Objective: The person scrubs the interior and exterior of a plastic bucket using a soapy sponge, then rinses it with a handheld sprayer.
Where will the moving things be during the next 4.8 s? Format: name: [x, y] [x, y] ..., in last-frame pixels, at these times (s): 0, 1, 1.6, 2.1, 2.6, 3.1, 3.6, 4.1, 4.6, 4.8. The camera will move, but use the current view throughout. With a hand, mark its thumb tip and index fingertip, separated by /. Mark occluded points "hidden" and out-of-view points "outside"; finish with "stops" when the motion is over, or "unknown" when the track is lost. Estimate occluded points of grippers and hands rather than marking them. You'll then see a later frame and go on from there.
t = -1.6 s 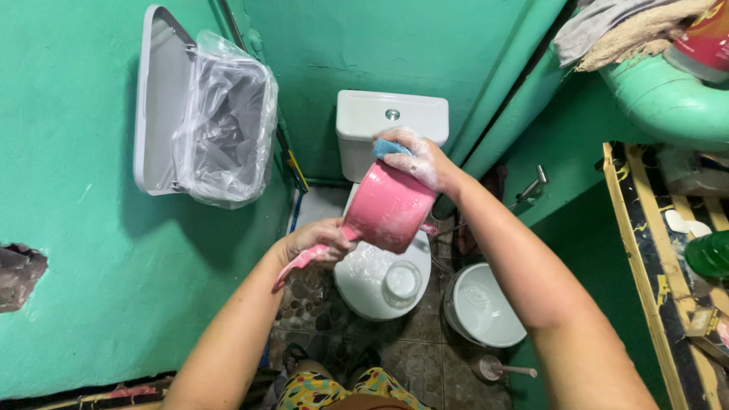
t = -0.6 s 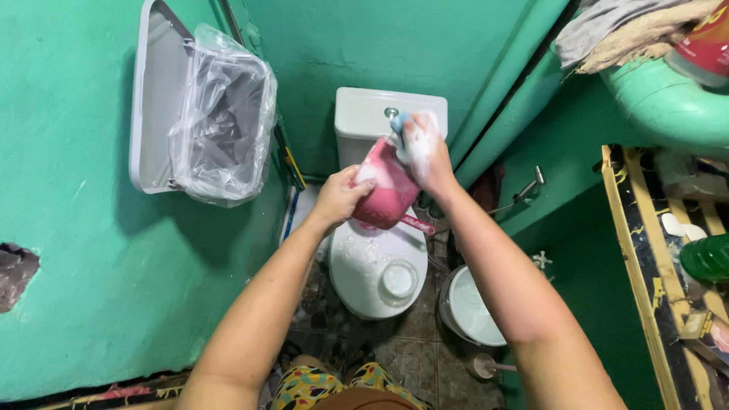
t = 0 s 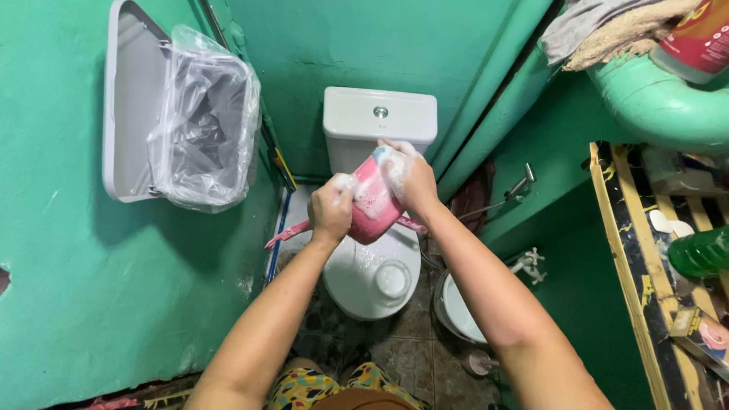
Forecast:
light pink water dipper: [374, 203] [370, 207] [372, 229] [372, 228] [378, 227] [366, 209] [343, 199] [337, 191] [352, 164] [350, 200]
blue sponge: [384, 156] [393, 145] [351, 184] [352, 171] [367, 168] [392, 170] [388, 167] [340, 213] [395, 206] [398, 177]
left hand: [349, 183]/[352, 180] [333, 172]/[336, 189] [338, 182]/[342, 179] [340, 176]/[342, 194] [363, 191]/[357, 197] [325, 175]/[331, 187] [297, 173]/[313, 184] [279, 182]/[297, 178] [293, 174]/[311, 162] [293, 189]/[313, 186]
right hand: [385, 159]/[380, 146] [399, 145]/[396, 135] [358, 190]/[357, 179] [354, 179]/[355, 160] [371, 171]/[371, 158] [395, 158]/[380, 170] [383, 174]/[394, 160] [341, 217]/[350, 197] [397, 202]/[402, 187] [403, 167]/[391, 165]

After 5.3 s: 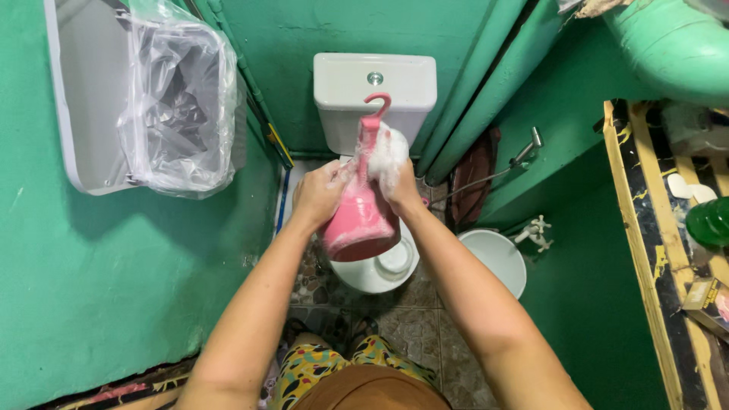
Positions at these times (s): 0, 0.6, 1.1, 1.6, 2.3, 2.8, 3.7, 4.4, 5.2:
light pink water dipper: [361, 220] [371, 241] [364, 253] [335, 235] [359, 226] [368, 229] [363, 197] [381, 168] [376, 170]
blue sponge: [380, 148] [393, 114] [406, 127] [414, 255] [433, 248] [385, 244] [369, 225] [374, 190] [361, 212]
left hand: [350, 169]/[345, 172] [369, 187]/[365, 193] [379, 229]/[358, 219] [357, 245]/[351, 242] [375, 247]/[374, 248] [374, 254]/[376, 263] [367, 240]/[364, 243] [362, 236]/[355, 201] [342, 198]/[355, 212]
right hand: [384, 144]/[377, 132] [418, 98]/[385, 121] [421, 106]/[407, 125] [407, 260]/[412, 259] [426, 254]/[431, 246] [383, 248]/[390, 239] [373, 229]/[372, 215] [361, 212]/[361, 203] [355, 224]/[353, 216]

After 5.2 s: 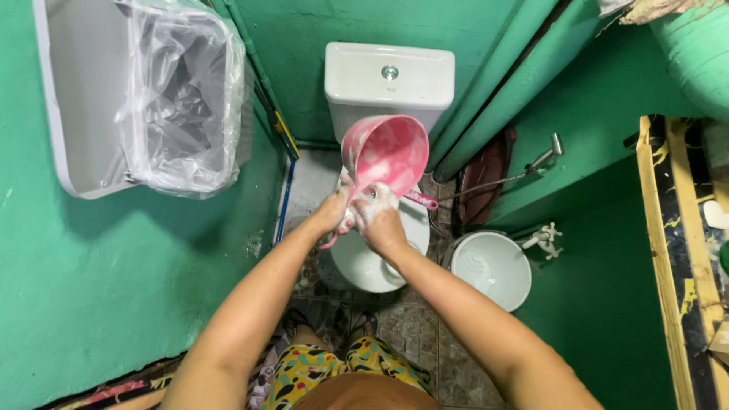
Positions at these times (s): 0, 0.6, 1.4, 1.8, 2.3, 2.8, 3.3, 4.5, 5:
light pink water dipper: [385, 154] [379, 139] [354, 121] [335, 132] [331, 123] [377, 155] [374, 165] [357, 129] [403, 143]
blue sponge: [368, 198] [376, 170] [355, 181] [349, 204] [356, 216] [376, 175] [349, 194] [419, 248] [441, 224]
left hand: [346, 182]/[358, 197] [343, 172]/[361, 183] [324, 161]/[360, 164] [304, 171]/[349, 166] [313, 162]/[335, 165] [354, 205]/[349, 206] [345, 212]/[346, 208] [361, 181]/[359, 170] [397, 187]/[392, 175]
right hand: [360, 211]/[358, 203] [380, 183]/[386, 157] [348, 184]/[348, 184] [339, 208]/[341, 202] [356, 204]/[355, 198] [363, 202]/[361, 189] [346, 195]/[349, 184] [411, 244]/[414, 239] [435, 234]/[434, 231]

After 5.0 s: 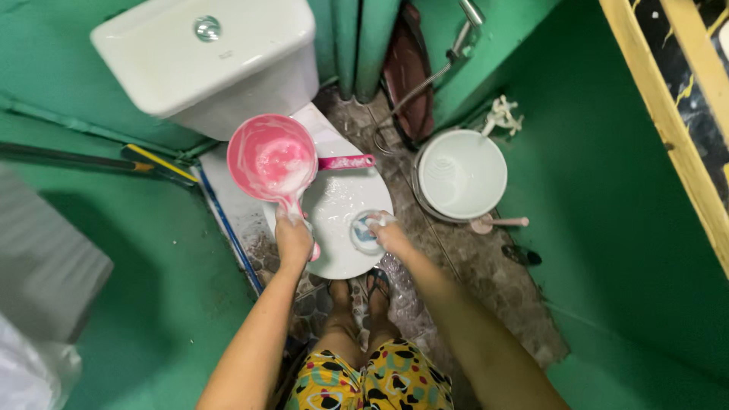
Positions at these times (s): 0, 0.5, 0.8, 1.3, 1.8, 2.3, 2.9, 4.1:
white plastic bucket: [461, 174] [461, 174] [461, 174] [461, 174] [462, 185] [448, 196] [449, 268] [449, 255]
small clear round container: [368, 232] [368, 232] [368, 232] [364, 236] [352, 246] [339, 220] [354, 226] [354, 226]
left hand: [295, 217]/[283, 201] [297, 204]/[286, 194] [322, 201]/[297, 181] [389, 212]/[387, 190] [385, 228]/[369, 202] [377, 227]/[362, 197] [438, 289]/[435, 273] [431, 246]/[424, 244]
right hand: [369, 224]/[368, 218] [375, 220]/[375, 216] [381, 220]/[381, 215] [417, 216]/[420, 214] [445, 212]/[436, 212] [454, 225]/[450, 226] [469, 272]/[461, 274] [445, 238]/[444, 242]

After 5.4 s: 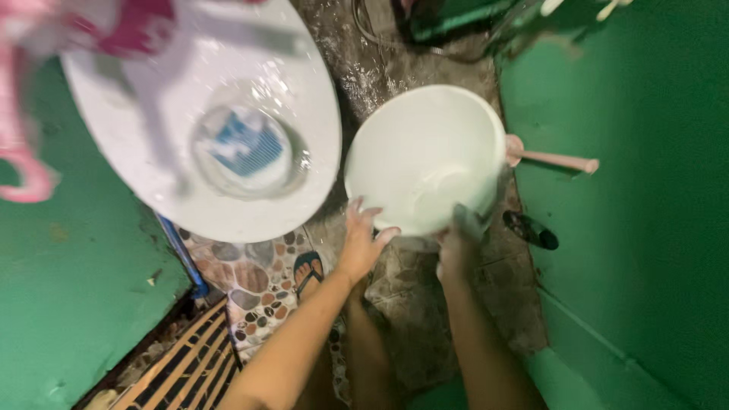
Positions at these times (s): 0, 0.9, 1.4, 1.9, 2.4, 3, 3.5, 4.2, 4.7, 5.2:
blue sponge: [245, 142] [245, 142] [267, 146] [263, 148] [91, 341] [128, 276] outside [117, 329] outside outside
white plastic bucket: [426, 162] [333, 347] [142, 377] [56, 357] outside outside outside hidden hidden outside
left hand: [394, 230]/[380, 211] [260, 395]/[255, 364] outside outside outside outside outside unknown
right hand: [455, 214]/[459, 212] [407, 264]/[419, 234] [259, 176]/[248, 154] [247, 174]/[242, 139] [63, 387]/[66, 338] [113, 314]/[99, 287] outside [107, 393]/[104, 361] outside outside

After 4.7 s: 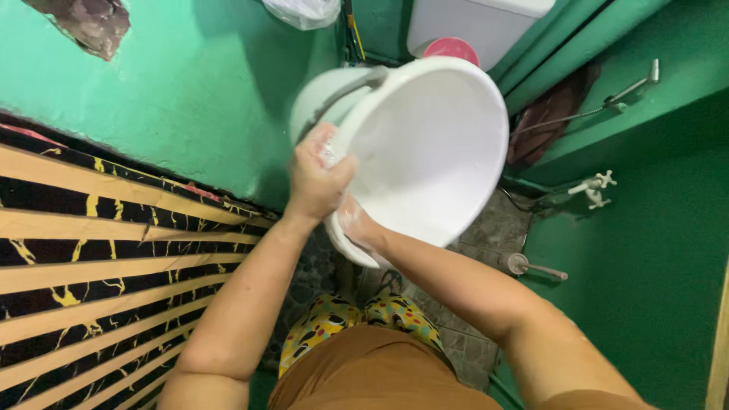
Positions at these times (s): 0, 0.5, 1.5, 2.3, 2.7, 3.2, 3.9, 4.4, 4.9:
blue sponge: [345, 212] [337, 213] [361, 217] [413, 204] [427, 189] [404, 189] [348, 191] [417, 97] [395, 118]
white plastic bucket: [407, 157] [388, 143] [383, 125] [388, 168] [383, 171] [393, 185] [415, 188] [419, 195] [376, 202]
left hand: [351, 157]/[352, 140] [332, 155]/[327, 152] [331, 140]/[325, 140] [334, 161]/[331, 154] [333, 163]/[327, 157] [339, 173]/[336, 169] [351, 165]/[353, 170] [361, 164]/[358, 179] [366, 195]/[354, 175]
right hand: [323, 219]/[309, 195] [339, 218]/[331, 194] [354, 231]/[357, 196] [417, 225]/[397, 202] [430, 211]/[417, 187] [406, 228]/[391, 199] [356, 173]/[351, 165] [400, 102]/[420, 97] [401, 121]/[403, 108]

